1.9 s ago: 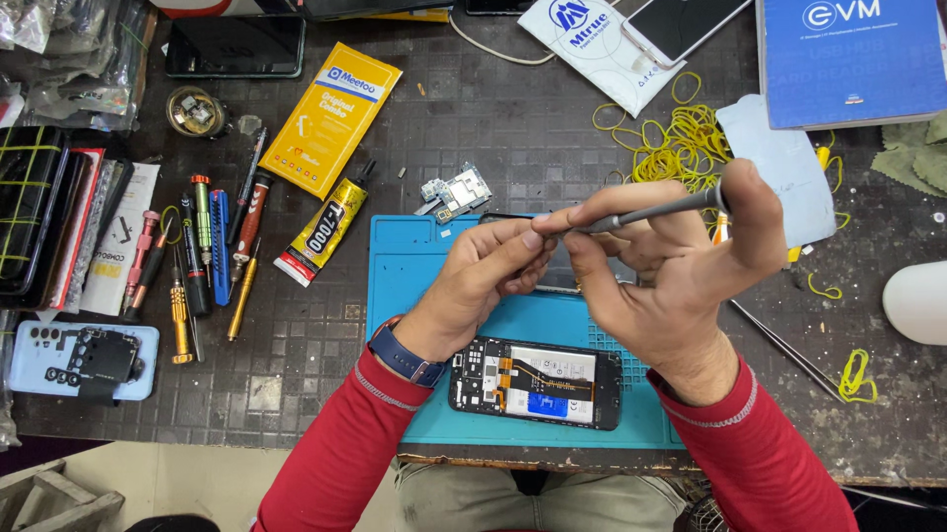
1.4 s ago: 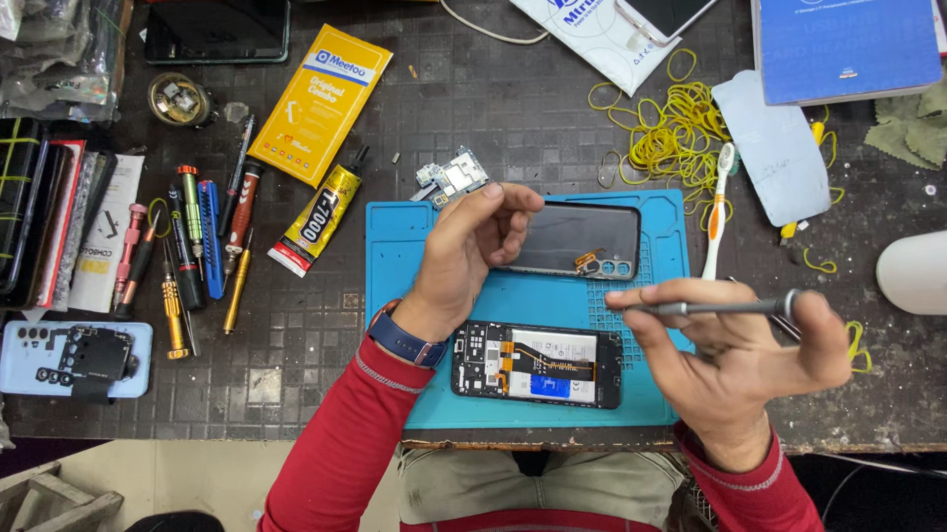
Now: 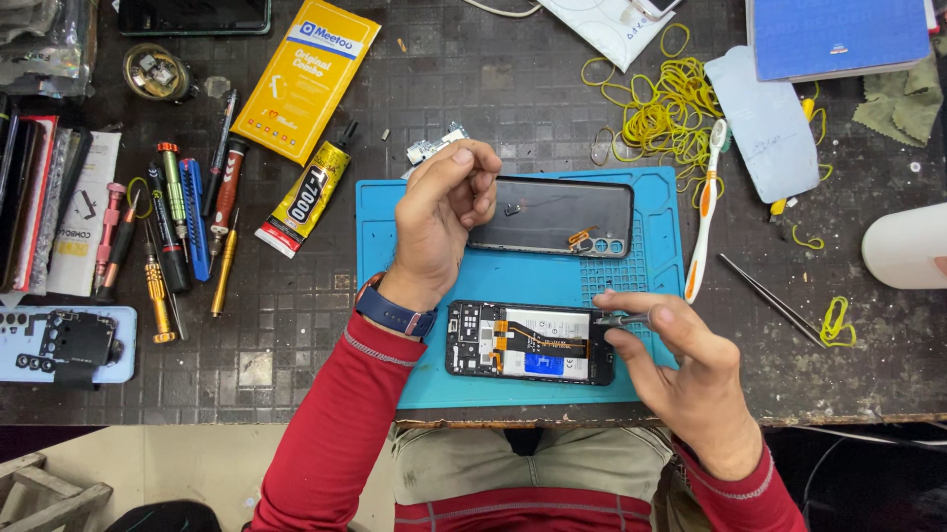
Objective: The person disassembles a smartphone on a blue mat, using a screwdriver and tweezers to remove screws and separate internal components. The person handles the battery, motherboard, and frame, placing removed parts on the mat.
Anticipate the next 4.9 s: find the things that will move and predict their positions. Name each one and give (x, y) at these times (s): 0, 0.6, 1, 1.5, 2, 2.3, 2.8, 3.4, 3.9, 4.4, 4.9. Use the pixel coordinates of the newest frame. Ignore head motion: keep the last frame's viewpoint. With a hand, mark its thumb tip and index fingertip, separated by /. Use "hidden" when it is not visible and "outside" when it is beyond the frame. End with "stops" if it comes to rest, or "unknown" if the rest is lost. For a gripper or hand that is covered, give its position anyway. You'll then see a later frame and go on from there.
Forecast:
silver precision screwdriver: (630, 318) (632, 327) (631, 327) (624, 334) (629, 326) (622, 329) (626, 320) (628, 322) (640, 315) (738, 311) (729, 375)
left hand: (459, 153)/(493, 167) (470, 158)/(494, 174) (504, 201)/(500, 192) (513, 218)/(507, 208) (516, 223)/(498, 212) (515, 223)/(499, 211) (516, 226)/(500, 213) (517, 222)/(504, 211) (518, 211)/(506, 204) (542, 215)/(543, 225) (610, 305)/(620, 327)
right hand: (616, 339)/(666, 304) (607, 336)/(658, 302) (609, 336)/(661, 305) (611, 341)/(658, 316) (611, 333)/(662, 305) (613, 339)/(650, 301) (601, 335)/(650, 296) (603, 334)/(641, 296) (606, 324)/(677, 299) (688, 314)/(835, 317) (666, 338)/(826, 385)

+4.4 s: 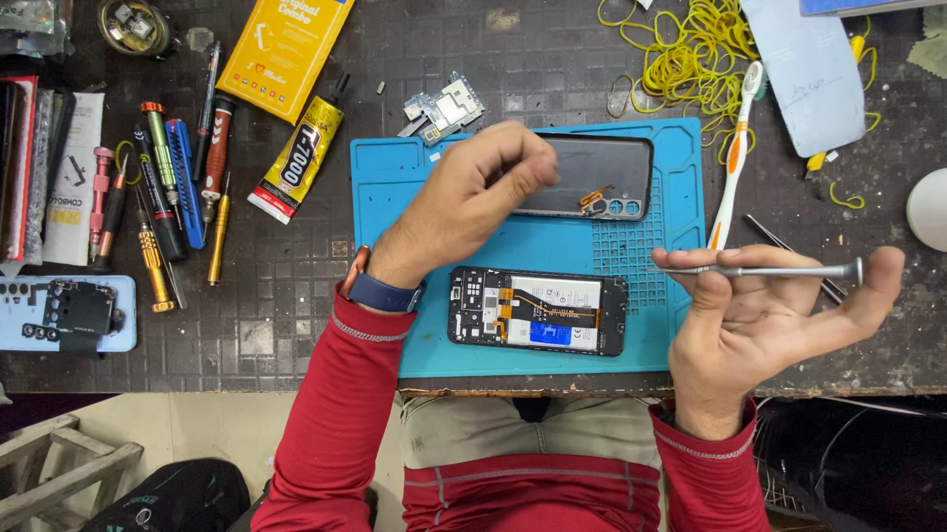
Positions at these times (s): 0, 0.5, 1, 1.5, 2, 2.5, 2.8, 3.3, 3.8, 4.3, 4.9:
silver precision screwdriver: (762, 272) (748, 341) (713, 334) (723, 328) (729, 324) (750, 315) (715, 372) (694, 379) (675, 383) (667, 357) (664, 354)
left hand: (547, 167)/(549, 178) (620, 265)/(630, 289) (620, 262)/(633, 275) (620, 263)/(632, 274) (621, 263)/(628, 274) (613, 227)/(639, 261) (614, 233)/(638, 264) (619, 243)/(640, 267) (591, 365)/(631, 305) (591, 354)/(624, 290) (591, 346)/(624, 281)
right hand: (705, 275)/(874, 278) (680, 300)/(858, 354) (654, 295)/(769, 352) (657, 291)/(785, 343) (664, 283)/(815, 330) (682, 306)/(853, 324) (661, 363)/(790, 382) (646, 365)/(745, 382) (643, 379)/(723, 385) (648, 364)/(724, 350) (637, 359)/(706, 349)

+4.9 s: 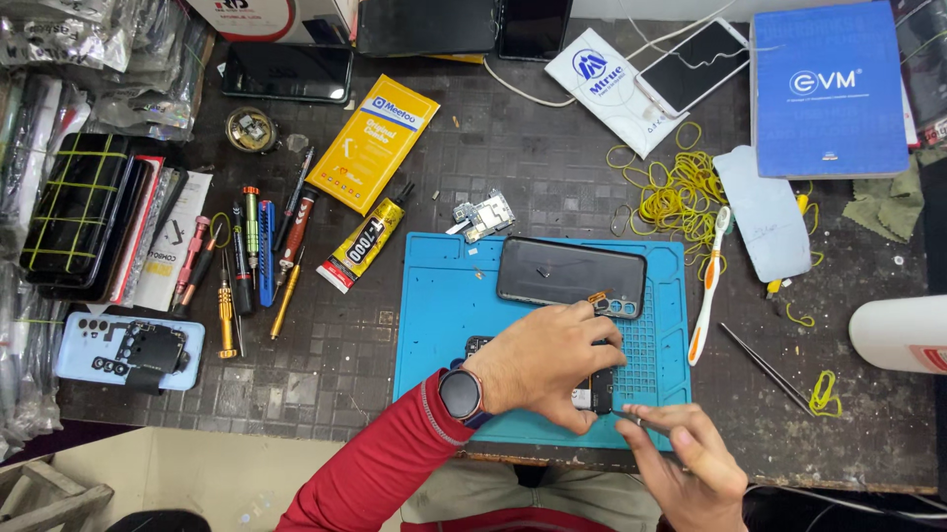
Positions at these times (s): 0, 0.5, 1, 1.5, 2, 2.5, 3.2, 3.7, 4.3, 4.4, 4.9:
silver precision screwdriver: (645, 423) (645, 419) (643, 415) (646, 412) (646, 414) (648, 419) (652, 413) (660, 396) (700, 378) stops
left hand: (584, 415)/(612, 359) (583, 413)/(605, 352) (583, 413)/(606, 354) (581, 413)/(606, 353) (583, 413)/(606, 352) (582, 413)/(606, 352) (582, 413)/(606, 353) (588, 369)/(588, 330) (529, 279)/(532, 264) (531, 285)/(530, 265) (520, 312)/(514, 304)
right hand: (624, 429)/(677, 416) (626, 425)/(677, 410) (627, 425)/(678, 407) (628, 422)/(685, 401) (620, 417)/(682, 413) (622, 414)/(688, 416) (621, 410)/(694, 410) (639, 407)/(700, 388) (678, 382)/(754, 364) (680, 383)/(757, 367) (687, 384)/(755, 372)

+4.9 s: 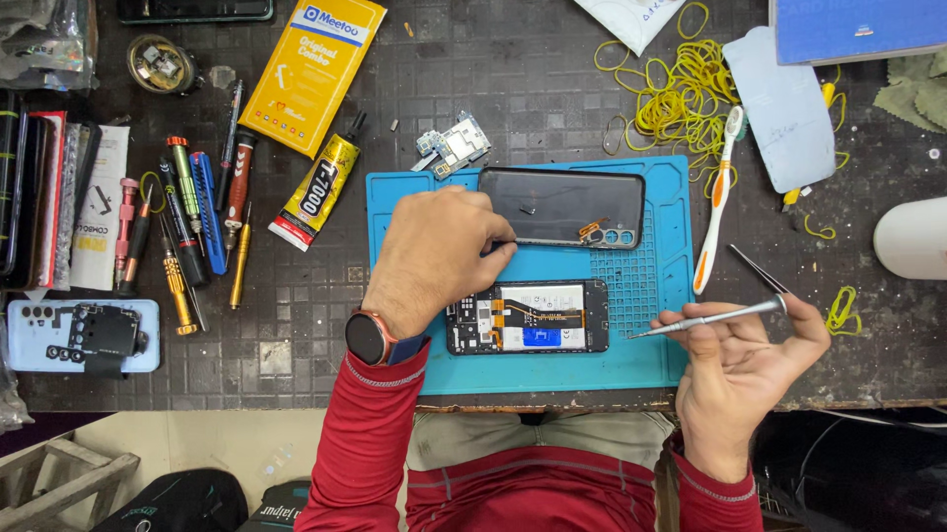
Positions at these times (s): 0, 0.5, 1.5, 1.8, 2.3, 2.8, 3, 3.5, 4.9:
silver precision screwdriver: (710, 318) (707, 317) (733, 318) (728, 319) (707, 305) (705, 306) (703, 304) (676, 345) (627, 341)
left hand: (510, 249)/(503, 240) (512, 250)/(503, 239) (581, 254)/(573, 275) (601, 278)/(590, 301) (601, 275)/(594, 297) (602, 278)/(597, 297) (601, 278)/(601, 296) (597, 306)/(595, 273) (594, 307)/(592, 277)
right hand: (696, 319)/(773, 303) (690, 319)/(768, 300) (695, 324)/(817, 293) (671, 308)/(843, 325) (660, 298)/(808, 307) (654, 296)/(807, 307) (652, 296)/(812, 304) (635, 341)/(735, 339) (608, 353)/(661, 333)

